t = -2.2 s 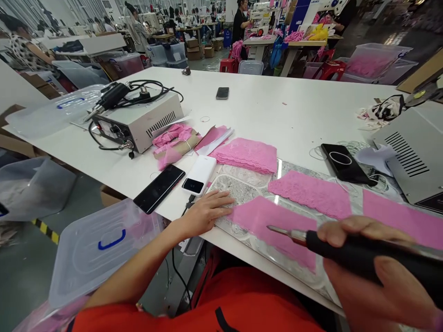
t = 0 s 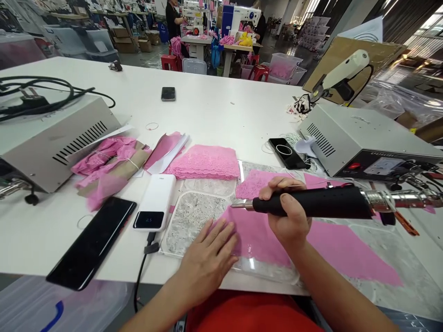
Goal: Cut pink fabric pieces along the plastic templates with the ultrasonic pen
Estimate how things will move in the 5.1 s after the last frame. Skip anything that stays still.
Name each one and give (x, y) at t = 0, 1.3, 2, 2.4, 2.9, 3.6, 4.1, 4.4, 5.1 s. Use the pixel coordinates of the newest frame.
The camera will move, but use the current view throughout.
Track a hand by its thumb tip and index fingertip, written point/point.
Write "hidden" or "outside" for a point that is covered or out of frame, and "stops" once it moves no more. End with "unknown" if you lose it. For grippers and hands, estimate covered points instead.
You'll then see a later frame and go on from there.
black ultrasonic pen: (318, 203) (305, 213) (296, 220) (281, 230) (275, 231) (361, 220) (337, 213) (335, 212) (367, 217)
left hand: (235, 253)/(239, 239) (206, 267)/(213, 250) (201, 275)/(209, 256) (202, 276)/(210, 256) (202, 275)/(210, 255) (219, 254)/(228, 239) (217, 254)/(227, 238) stops
right hand: (281, 196)/(282, 189) (268, 205)/(270, 203) (257, 213)/(260, 211) (247, 225)/(246, 219) (238, 228)/(239, 226) (322, 205)/(323, 201) (300, 203)/(301, 198) (300, 200)/(301, 199) (321, 203)/(321, 203)

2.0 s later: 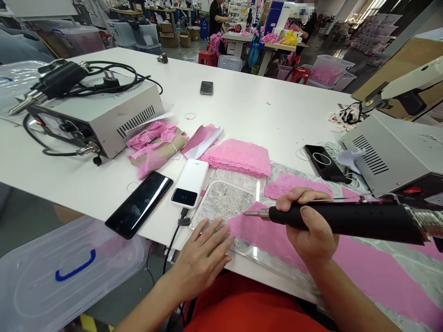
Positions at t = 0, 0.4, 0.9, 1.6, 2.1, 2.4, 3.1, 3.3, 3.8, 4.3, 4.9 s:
black ultrasonic pen: (350, 219) (333, 224) (326, 225) (429, 239) (396, 226) (394, 224) (437, 238) (437, 236) outside stops
left hand: (226, 253)/(235, 239) (225, 254)/(235, 239) (226, 254)/(235, 239) (245, 240)/(255, 228) (243, 239)/(255, 228) (242, 237)/(256, 227) (240, 238)/(255, 227) (235, 235)/(257, 225) (236, 235)/(256, 226) (259, 241)/(281, 236) (306, 245)/(316, 232)
right hand: (301, 206)/(303, 206) (291, 214)/(289, 209) (281, 215)/(281, 214) (376, 215)/(377, 212) (348, 208)/(350, 204) (349, 205)/(350, 204) (374, 213)/(373, 214) (385, 213)/(387, 212) outside/(441, 235) (442, 239)/(442, 235) outside

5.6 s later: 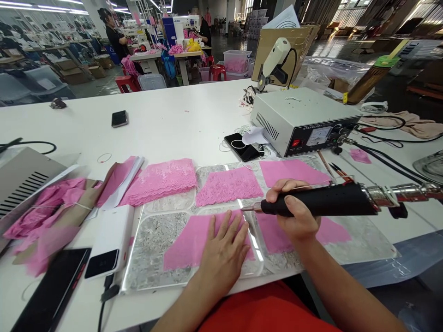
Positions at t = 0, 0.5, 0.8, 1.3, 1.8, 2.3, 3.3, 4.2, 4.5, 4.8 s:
black ultrasonic pen: (321, 200) (327, 202) (332, 206) (332, 208) (330, 208) (352, 231) (364, 199) (346, 193) (349, 193) (361, 197)
left hand: (245, 242)/(248, 223) (237, 256)/(242, 237) (231, 270)/(239, 257) (233, 271)/(242, 259) (233, 272)/(243, 259) (232, 277)/(246, 266) (274, 251)/(276, 234) (277, 247)/(273, 224) (278, 251)/(276, 229) (275, 267)/(275, 247)
right hand: (287, 197)/(286, 192) (291, 197)/(289, 192) (296, 204)/(293, 199) (295, 206)/(292, 201) (293, 207)/(291, 203) (311, 230)/(305, 222) (323, 193)/(322, 188) (308, 190)/(308, 186) (313, 191)/(311, 185) (323, 199)/(317, 193)

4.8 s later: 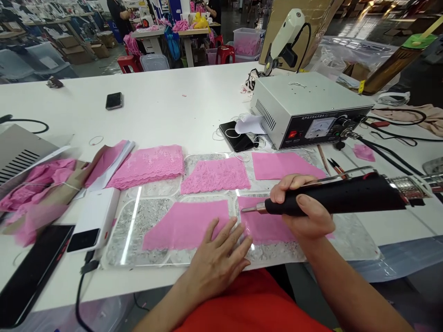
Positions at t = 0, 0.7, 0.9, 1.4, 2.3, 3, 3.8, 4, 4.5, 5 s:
black ultrasonic pen: (338, 196) (344, 198) (352, 208) (348, 213) (365, 195) (409, 196) (436, 198) (432, 201) outside outside
left hand: (248, 258)/(251, 239) (247, 260)/(252, 243) (247, 264)/(252, 248) (248, 266)/(253, 249) (241, 222)/(248, 209) (239, 220)/(249, 207) (237, 220)/(248, 206) (239, 220)/(247, 205) (237, 219)/(247, 205) (238, 220)/(253, 206)
right hand: (298, 195)/(294, 189) (302, 198)/(297, 192) (311, 210)/(304, 203) (303, 215)/(298, 210) (324, 186)/(324, 182) (358, 185)/(356, 181) (380, 187)/(378, 183) (379, 190)/(378, 184) (390, 189)/(391, 184) (413, 203)/(409, 197)

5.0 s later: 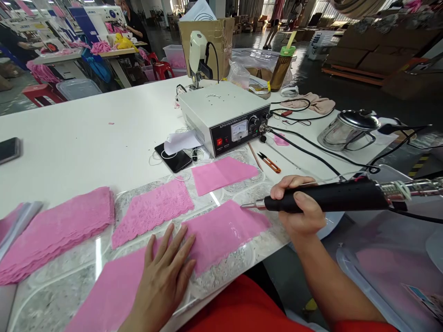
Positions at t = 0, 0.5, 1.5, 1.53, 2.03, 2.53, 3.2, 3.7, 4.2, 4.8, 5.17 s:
black ultrasonic pen: (328, 196) (335, 196) (375, 208) (378, 209) (376, 213) (379, 214) (407, 213) (370, 216) (295, 204) stops
pink fabric piece: (221, 232) (221, 232) (221, 232) (221, 232) (221, 232) (221, 232) (221, 232) (224, 231) (181, 265) (143, 291) (135, 300)
left hand: (186, 257)/(196, 235) (185, 257)/(195, 233) (185, 256)/(194, 234) (185, 257)/(194, 234) (184, 257)/(194, 234) (185, 257)/(195, 234) (188, 266)/(204, 246) (265, 224)/(265, 224) (141, 269)/(148, 265) outside/(80, 331) outside
right hand: (295, 194)/(293, 188) (301, 191)/(298, 186) (334, 201)/(330, 195) (337, 201)/(333, 196) (337, 206)/(333, 200) (343, 206)/(337, 200) (373, 198)/(371, 190) (363, 202)/(352, 194) (264, 267)/(262, 258) (184, 290)/(177, 297) (180, 304)/(172, 305)

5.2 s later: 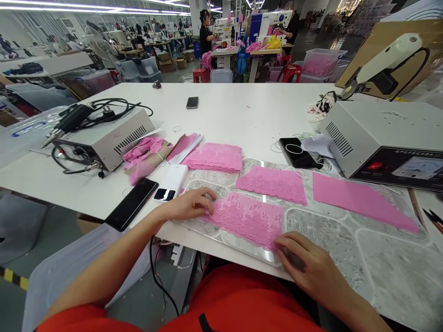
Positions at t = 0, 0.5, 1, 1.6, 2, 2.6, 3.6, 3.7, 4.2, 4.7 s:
pink fabric piece: (239, 224) (244, 218) (223, 141) hidden hidden hidden hidden hidden hidden hidden
pink fabric piece: (248, 219) (246, 214) (222, 138) (214, 153) stops
pink lace piece: (272, 183) (272, 183) (272, 183) (272, 183) (269, 178) (262, 181) (236, 215) stops
left hand: (207, 211)/(212, 218) (208, 210)/(208, 217) (195, 132)/(196, 135) (229, 182)/(230, 182) (248, 186)/(247, 180) (250, 180)/(249, 174) (234, 186)/(235, 189) (240, 185)/(238, 189) (241, 182)/(238, 184) (250, 180)/(246, 182)
right hand: (281, 250)/(274, 246) (278, 238)/(273, 244) (252, 134)/(251, 138) (281, 185)/(276, 185) (286, 193)/(280, 190) (277, 190)/(275, 186) (270, 192)/(262, 189) (269, 191)/(261, 188) (267, 189)/(261, 189) (258, 173)/(255, 174)

